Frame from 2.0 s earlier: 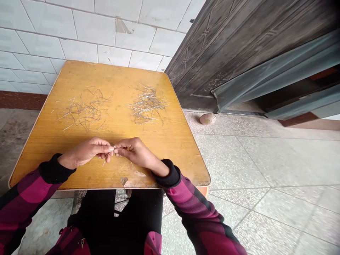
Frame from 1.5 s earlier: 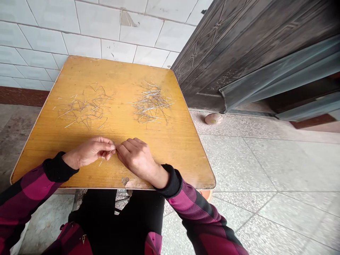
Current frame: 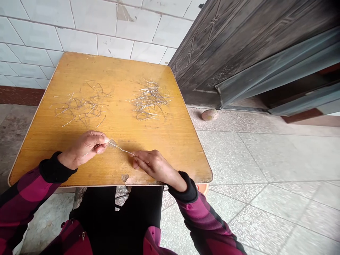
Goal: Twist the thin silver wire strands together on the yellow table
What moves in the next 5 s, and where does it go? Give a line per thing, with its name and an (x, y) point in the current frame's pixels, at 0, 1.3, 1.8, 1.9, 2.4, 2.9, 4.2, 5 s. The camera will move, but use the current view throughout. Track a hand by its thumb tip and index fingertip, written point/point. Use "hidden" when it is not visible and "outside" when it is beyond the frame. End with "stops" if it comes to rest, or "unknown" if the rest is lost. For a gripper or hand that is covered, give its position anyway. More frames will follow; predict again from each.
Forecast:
thin bent silver wire strand: (122, 149) (118, 154) (111, 158) (111, 159) (109, 160) (116, 160) (123, 154) (115, 152)
left hand: (109, 141)/(98, 147) (113, 138)/(102, 144) (112, 139)/(103, 143) (112, 141)/(104, 145) (114, 145)/(108, 148) (124, 151)/(118, 152) (114, 170)/(122, 170) (110, 188)/(116, 171)
right hand: (135, 159)/(131, 162) (126, 167)/(122, 159) (117, 174)/(115, 166) (116, 177)/(113, 168) (111, 179)/(107, 174) (108, 179)/(107, 180) (130, 168)/(124, 165) (131, 172)/(125, 168)

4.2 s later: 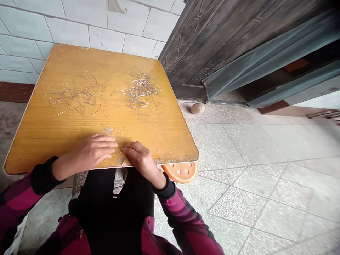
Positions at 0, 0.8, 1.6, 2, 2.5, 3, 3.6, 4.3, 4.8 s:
thin bent silver wire strand: (119, 138) (112, 137) (114, 153) (115, 135) (118, 143) (126, 137) (122, 127) (126, 135) (124, 132)
left hand: (111, 152)/(119, 152) (108, 171)/(113, 155) (106, 152)/(104, 164) (110, 154)/(106, 164) (113, 163)/(108, 174) (124, 155)/(118, 164) (115, 122)/(113, 131) (116, 126)/(114, 134) (116, 128)/(115, 136)
right hand: (126, 151)/(120, 149) (127, 155)/(122, 152) (130, 154)/(124, 152) (127, 161)/(126, 151) (133, 159)/(133, 162) (128, 126)/(129, 123) (124, 129)/(124, 132) (124, 130)/(124, 132) (124, 123)/(125, 126)

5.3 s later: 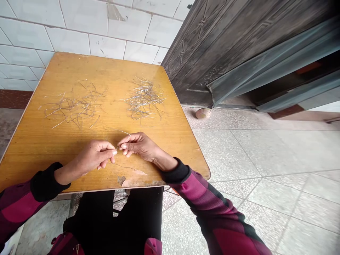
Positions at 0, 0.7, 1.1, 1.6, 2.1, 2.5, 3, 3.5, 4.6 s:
thin bent silver wire strand: (118, 147) (119, 149) (120, 143) (120, 144) (120, 146) (128, 131) (126, 138) (124, 144) (117, 146)
left hand: (115, 151)/(113, 159) (120, 155)/(113, 164) (117, 150)/(115, 155) (119, 151)/(111, 161) (120, 153)/(112, 162) (120, 152)/(112, 161) (116, 151)/(111, 162) (113, 155)/(108, 165) (117, 162)/(119, 137)
right hand: (122, 147)/(119, 144) (121, 151)/(119, 149) (121, 142)/(122, 142) (122, 143)/(121, 144) (123, 145)/(122, 145) (124, 144)/(123, 145) (131, 132)/(132, 134) (127, 132)/(130, 136) (136, 137)/(136, 137)

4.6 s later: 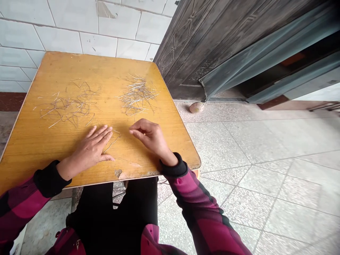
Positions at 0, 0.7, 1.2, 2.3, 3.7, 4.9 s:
thin bent silver wire strand: (113, 142) (112, 142) (112, 139) (114, 135) (121, 134) (115, 132)
left hand: (113, 157)/(114, 133) (104, 142)/(104, 136) (111, 154)/(104, 163) (113, 153)/(107, 162) (117, 169)/(120, 147) (67, 115)/(72, 119)
right hand: (130, 132)/(130, 133) (122, 158)/(122, 159) (127, 151)/(125, 155) (132, 147)/(132, 143) (141, 155)/(139, 153) (124, 150)/(125, 153)

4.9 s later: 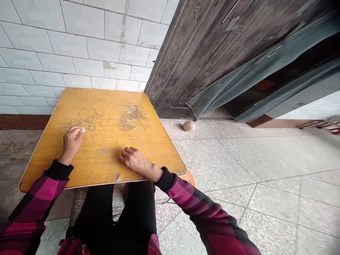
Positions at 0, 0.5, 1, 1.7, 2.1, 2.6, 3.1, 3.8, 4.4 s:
thin bent silver wire strand: (116, 144) (125, 129) (127, 129) hidden hidden hidden hidden hidden hidden
thin bent silver wire strand: hidden hidden hidden hidden hidden (95, 129) (103, 135) (112, 137) (116, 127)
left hand: (83, 130)/(85, 133) (83, 131)/(86, 133) (78, 132)/(78, 134) (70, 133)/(70, 133) (73, 128)/(72, 126) (92, 139)/(96, 138) (103, 146)/(106, 145) (95, 136)/(97, 138) (75, 131)/(76, 135)
right hand: (122, 158)/(123, 161) (130, 132)/(129, 134) (130, 132)/(127, 131) (124, 140)/(122, 141) (125, 140)/(122, 141) (122, 140)/(121, 140) (107, 136)/(107, 138) (113, 136)/(114, 139) (122, 130)/(122, 132)

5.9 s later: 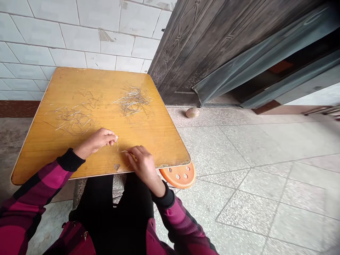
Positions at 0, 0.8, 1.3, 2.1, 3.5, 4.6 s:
thin bent silver wire strand: (119, 150) (118, 144) (115, 142) (119, 147) (120, 146) (113, 148)
left hand: (117, 137)/(114, 143) (116, 135)/(112, 142) (111, 130)/(107, 135) (114, 132)/(109, 137) (114, 136)/(114, 139) (114, 142)/(113, 145)
right hand: (127, 152)/(126, 154) (119, 146)/(118, 150) (122, 152)/(117, 148) (152, 172)/(148, 167) (127, 161)/(122, 152) (113, 162)/(111, 165)

